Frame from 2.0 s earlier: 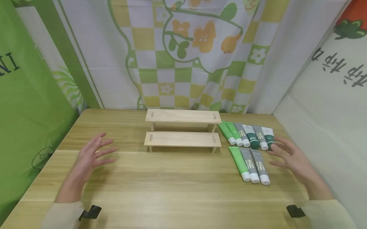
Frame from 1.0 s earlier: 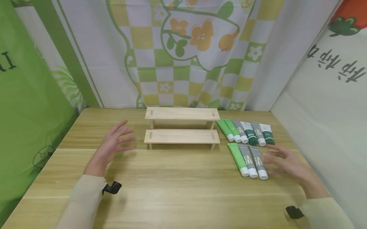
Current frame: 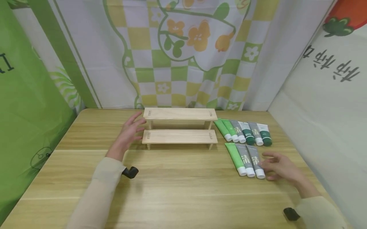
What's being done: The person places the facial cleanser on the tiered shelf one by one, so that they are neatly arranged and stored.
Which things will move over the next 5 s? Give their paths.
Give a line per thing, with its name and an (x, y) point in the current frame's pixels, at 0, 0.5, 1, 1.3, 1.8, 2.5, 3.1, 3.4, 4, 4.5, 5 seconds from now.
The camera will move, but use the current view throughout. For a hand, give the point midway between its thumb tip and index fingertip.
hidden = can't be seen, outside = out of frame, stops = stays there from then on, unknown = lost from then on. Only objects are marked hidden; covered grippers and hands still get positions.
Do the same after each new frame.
gray facial cleanser tube with white cap: (256, 162) (254, 160) (254, 160) (254, 160) (255, 160) (253, 156) (246, 150) (243, 147) (234, 141) (225, 136) (216, 133)
right hand: (262, 159) (256, 159) (255, 159) (255, 158) (256, 158) (255, 153) (248, 148) (244, 146) (236, 139) (227, 135) (219, 132)

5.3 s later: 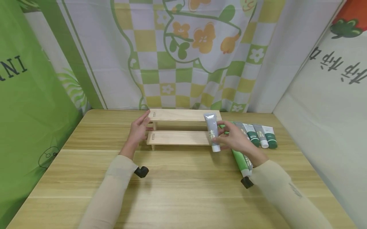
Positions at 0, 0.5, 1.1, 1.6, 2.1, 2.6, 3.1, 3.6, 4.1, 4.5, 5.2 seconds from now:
gray facial cleanser tube with white cap: (213, 132) (198, 126) (182, 117) (171, 108) (165, 101) (163, 99) (161, 99) stops
right hand: (216, 131) (201, 127) (185, 118) (175, 109) (169, 103) (166, 101) (164, 100) (163, 101) (163, 101) (165, 104) (185, 112)

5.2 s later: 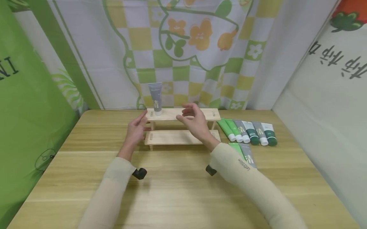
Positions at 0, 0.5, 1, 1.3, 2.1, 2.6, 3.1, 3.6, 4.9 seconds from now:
gray facial cleanser tube with white cap: (248, 155) (248, 155) (248, 155) (248, 155) (248, 155) (248, 155) (248, 151) (246, 150) (239, 145)
right hand: (183, 111) (204, 124) (223, 138) (236, 145) (256, 151) (255, 156) (253, 157) (250, 155) (246, 149)

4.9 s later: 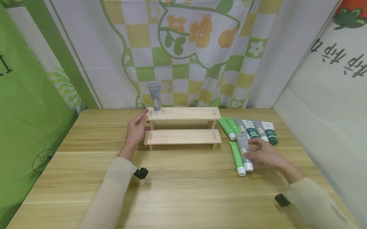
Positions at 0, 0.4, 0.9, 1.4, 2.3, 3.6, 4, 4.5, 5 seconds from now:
gray facial cleanser tube with white cap: (245, 152) (236, 146) (220, 136) (203, 124) (181, 102) (169, 98) stops
right hand: (247, 148) (237, 141) (222, 131) (207, 121) (186, 102) (174, 97) stops

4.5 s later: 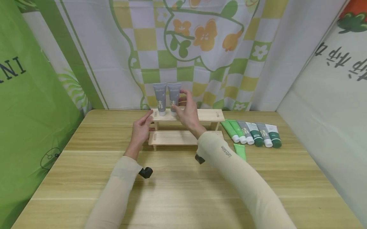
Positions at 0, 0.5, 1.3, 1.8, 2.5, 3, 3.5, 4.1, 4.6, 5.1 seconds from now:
right hand: (179, 99) (179, 100) (185, 105) (199, 109) (229, 126) (245, 141) (250, 149) (247, 155) (239, 153) (238, 153)

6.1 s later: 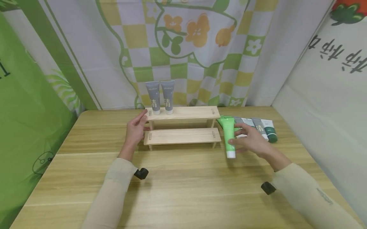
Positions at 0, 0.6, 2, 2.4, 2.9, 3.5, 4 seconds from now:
light green facial cleanser tube with white cap: (229, 137) (214, 122) (187, 98) (184, 97) stops
right hand: (232, 132) (217, 118) (191, 95) (188, 94) stops

